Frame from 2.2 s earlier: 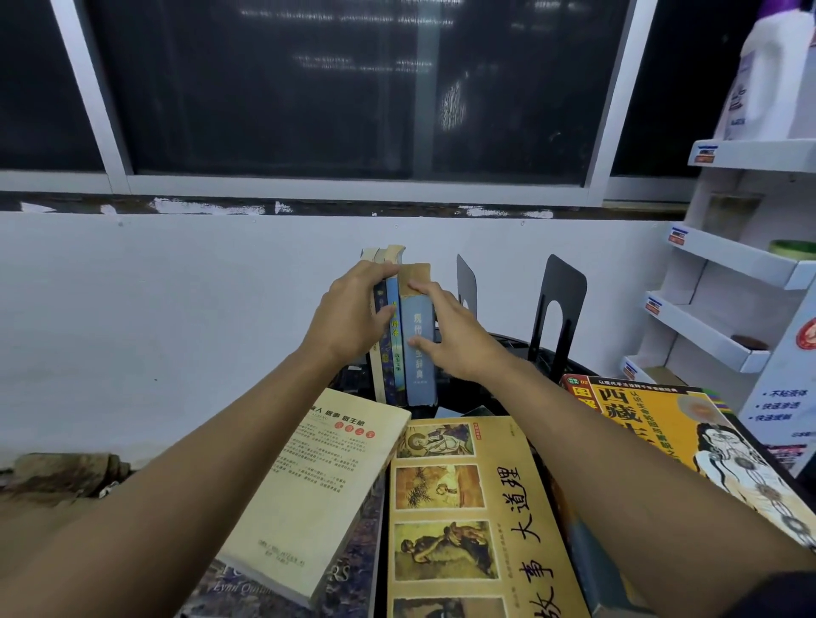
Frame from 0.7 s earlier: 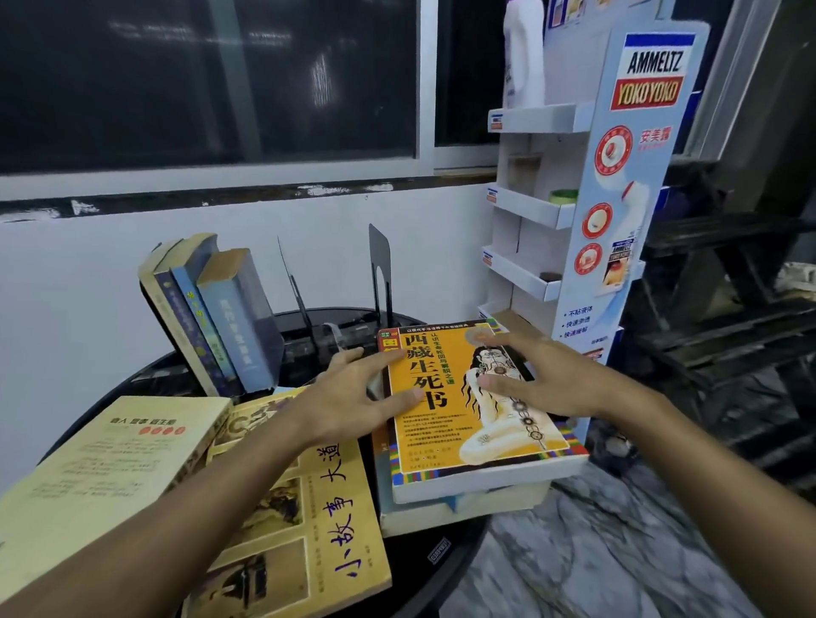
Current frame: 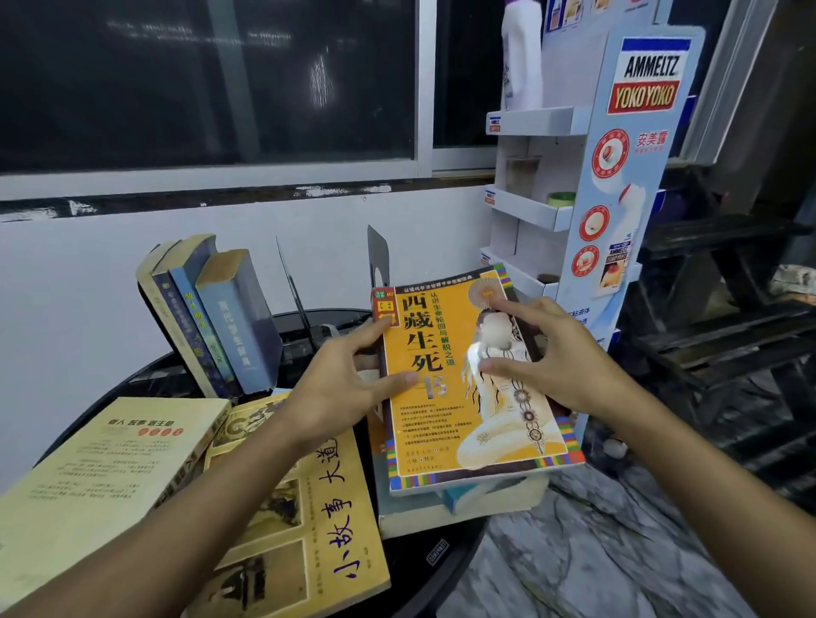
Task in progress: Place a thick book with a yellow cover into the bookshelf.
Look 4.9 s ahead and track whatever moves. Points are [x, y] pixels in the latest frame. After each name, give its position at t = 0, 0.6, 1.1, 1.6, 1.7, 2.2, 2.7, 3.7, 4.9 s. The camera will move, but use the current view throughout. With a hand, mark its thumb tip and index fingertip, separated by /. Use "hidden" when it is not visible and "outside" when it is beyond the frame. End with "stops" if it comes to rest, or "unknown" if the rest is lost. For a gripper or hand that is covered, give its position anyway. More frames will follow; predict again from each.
thick orange-yellow book with black spine: [469, 382] [438, 301] [437, 303] [435, 338] [443, 343] [463, 335] [395, 327] [256, 313] [247, 306]
left hand: [411, 377]/[391, 309] [375, 319]/[359, 239] [376, 333]/[367, 255] [411, 394]/[389, 297] [430, 408]/[411, 317] [458, 434]/[453, 347] [293, 322]/[280, 261] [212, 312]/[200, 270] [213, 309]/[200, 272]
right hand: [486, 366]/[488, 295] [468, 315]/[483, 230] [422, 329]/[445, 233] [402, 332]/[439, 191] [409, 326]/[450, 184] [451, 262]/[475, 201] [389, 229]/[413, 177] [227, 220]/[240, 183] [214, 241]/[223, 210]

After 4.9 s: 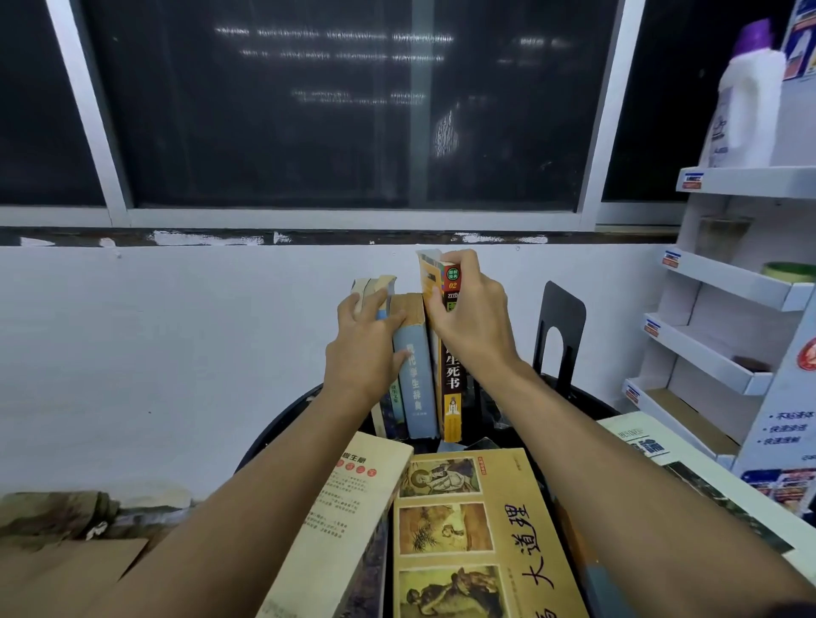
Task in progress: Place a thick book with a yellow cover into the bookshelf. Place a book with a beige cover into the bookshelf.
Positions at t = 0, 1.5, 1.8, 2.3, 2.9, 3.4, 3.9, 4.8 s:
beige paperback book: [338, 522] [338, 522] [338, 522] [338, 522] [299, 560] [293, 560] [287, 560] [378, 487]
left hand: [407, 350]/[400, 312] [406, 352]/[400, 311] [406, 352]/[400, 309] [404, 359]/[405, 309] [345, 473]/[350, 421] [323, 512]/[323, 455] [317, 515]/[308, 443] [402, 440]/[374, 347]
right hand: [432, 287]/[446, 259] [434, 351]/[426, 278] [431, 350]/[423, 277] [435, 367]/[438, 283] [387, 498]/[396, 424] [366, 518]/[388, 451] [353, 507]/[374, 459] [425, 392]/[442, 335]

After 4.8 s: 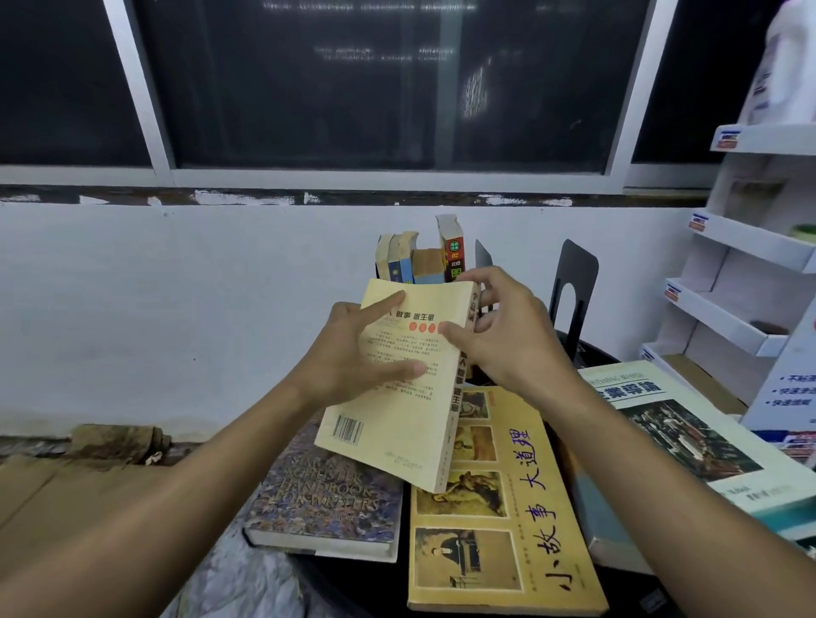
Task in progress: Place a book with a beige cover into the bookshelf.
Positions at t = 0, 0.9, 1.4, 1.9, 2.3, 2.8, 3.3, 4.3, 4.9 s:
beige paperback book: [402, 380] [539, 318] [519, 299] [492, 288] [480, 287] [479, 295] [476, 299] [485, 303] [485, 303]
left hand: [421, 365]/[398, 289] [463, 264]/[456, 215] [460, 263]/[458, 238] [461, 268]/[457, 244] [459, 269]/[456, 239] [463, 268]/[458, 231] [459, 267]/[458, 228] [460, 284]/[455, 230] [440, 417]/[440, 368]
right hand: [442, 324]/[458, 276] [545, 269]/[557, 227] [515, 257]/[524, 215] [483, 251]/[489, 214] [475, 270]/[478, 238] [473, 283]/[477, 254] [475, 294]/[467, 252] [473, 309]/[473, 249] [521, 419]/[522, 368]

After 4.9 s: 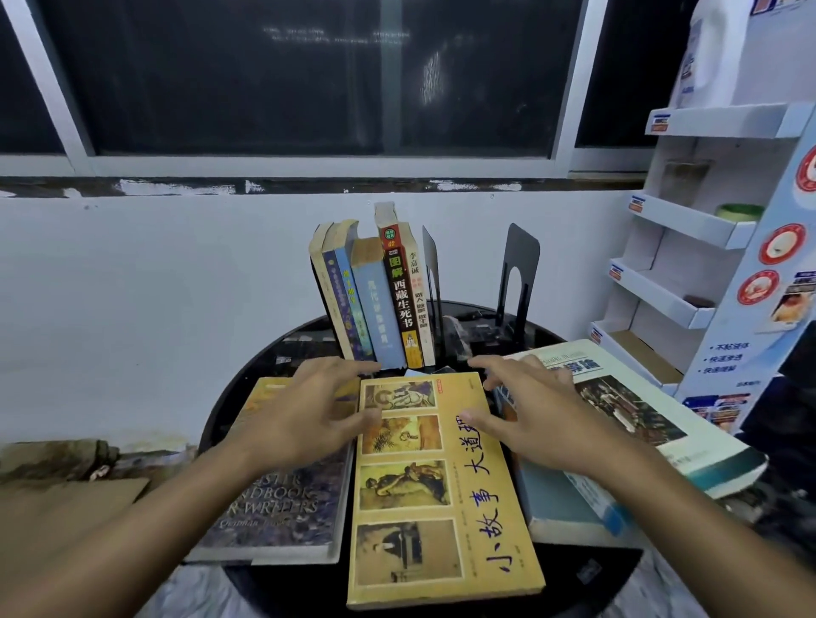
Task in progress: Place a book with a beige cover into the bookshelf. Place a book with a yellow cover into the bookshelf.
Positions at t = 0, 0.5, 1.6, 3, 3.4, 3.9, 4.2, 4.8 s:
yellow book with four cover pictures: [433, 478] [433, 480] [438, 442] [423, 343] [441, 363] [471, 361] [472, 358] [500, 333]
left hand: [382, 409]/[383, 359] [391, 448]/[384, 384] [390, 422]/[388, 350] [370, 359]/[375, 295] [414, 406]/[406, 352] [500, 459]/[473, 356] [503, 450]/[470, 351] [424, 282]/[414, 231]
right hand: [463, 405]/[465, 353] [449, 431]/[462, 376] [471, 380]/[474, 350] [425, 352]/[435, 280] [431, 375]/[464, 258] [484, 356]/[490, 276] [492, 345]/[508, 280] [523, 269]/[547, 213]

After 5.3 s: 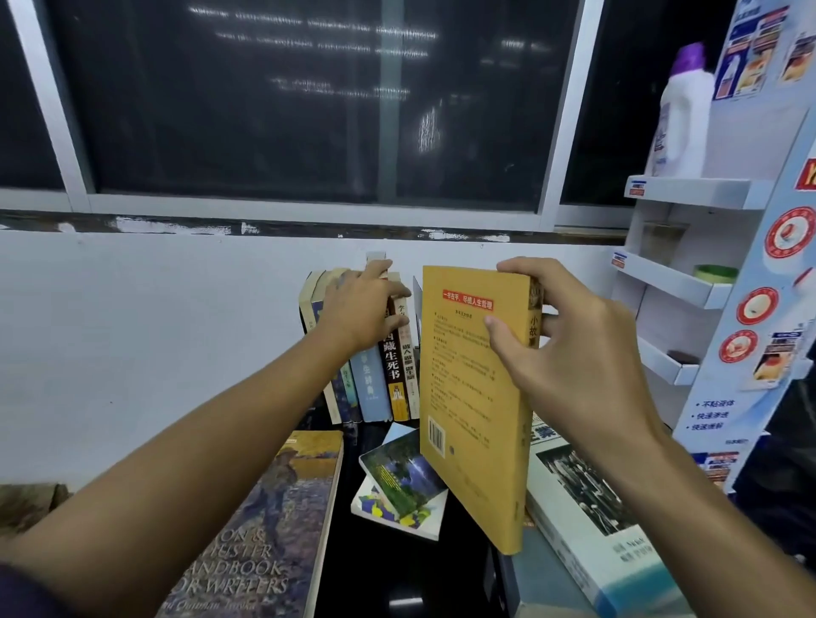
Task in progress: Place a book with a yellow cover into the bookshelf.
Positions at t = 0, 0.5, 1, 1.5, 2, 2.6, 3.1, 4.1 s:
yellow book with four cover pictures: [474, 392] [441, 333] [426, 328] [416, 318] [414, 300] [409, 321] [409, 327] [413, 313]
left hand: [410, 318]/[409, 290] [398, 319]/[392, 288] [394, 318]/[390, 292] [395, 321]/[392, 297] [393, 322]/[387, 296] [393, 321]/[390, 303] [393, 319]/[390, 294] [394, 319]/[388, 289]
right hand: [488, 314]/[500, 265] [434, 250]/[439, 207] [415, 253]/[412, 219] [402, 243]/[400, 207] [405, 222]/[403, 184] [401, 273]/[405, 241] [400, 270]/[404, 245] [405, 252]/[418, 228]

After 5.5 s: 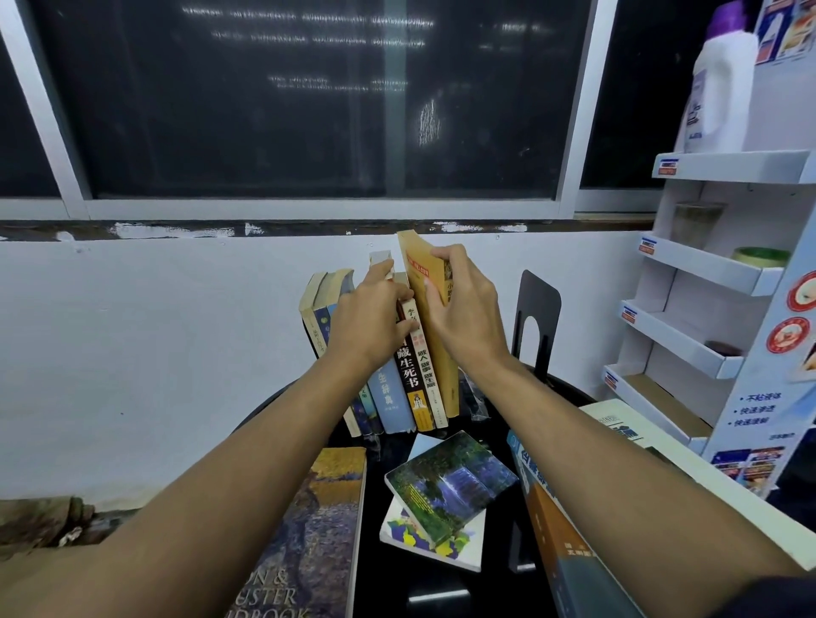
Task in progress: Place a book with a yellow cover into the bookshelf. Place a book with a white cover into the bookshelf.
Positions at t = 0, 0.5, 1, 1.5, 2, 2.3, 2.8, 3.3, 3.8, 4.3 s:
white book with teal stripe: [663, 465] [663, 465] [663, 465] [663, 465] [663, 465] [663, 465] [663, 465] [663, 465] [681, 523] [668, 527]
left hand: [418, 320]/[411, 291] [418, 321]/[413, 286] [419, 324]/[410, 298] [433, 323]/[428, 299] [437, 325]/[429, 299] [426, 322]/[419, 297] [430, 329]/[436, 294] [559, 428]/[542, 387] [618, 496]/[552, 438] [599, 482]/[549, 419]
right hand: [428, 279]/[434, 255] [440, 319]/[432, 267] [430, 324]/[424, 264] [438, 315]/[437, 259] [440, 318]/[440, 263] [428, 316]/[423, 264] [458, 336]/[447, 264] [594, 421]/[568, 372] [645, 473]/[624, 426] [657, 488]/[635, 438]

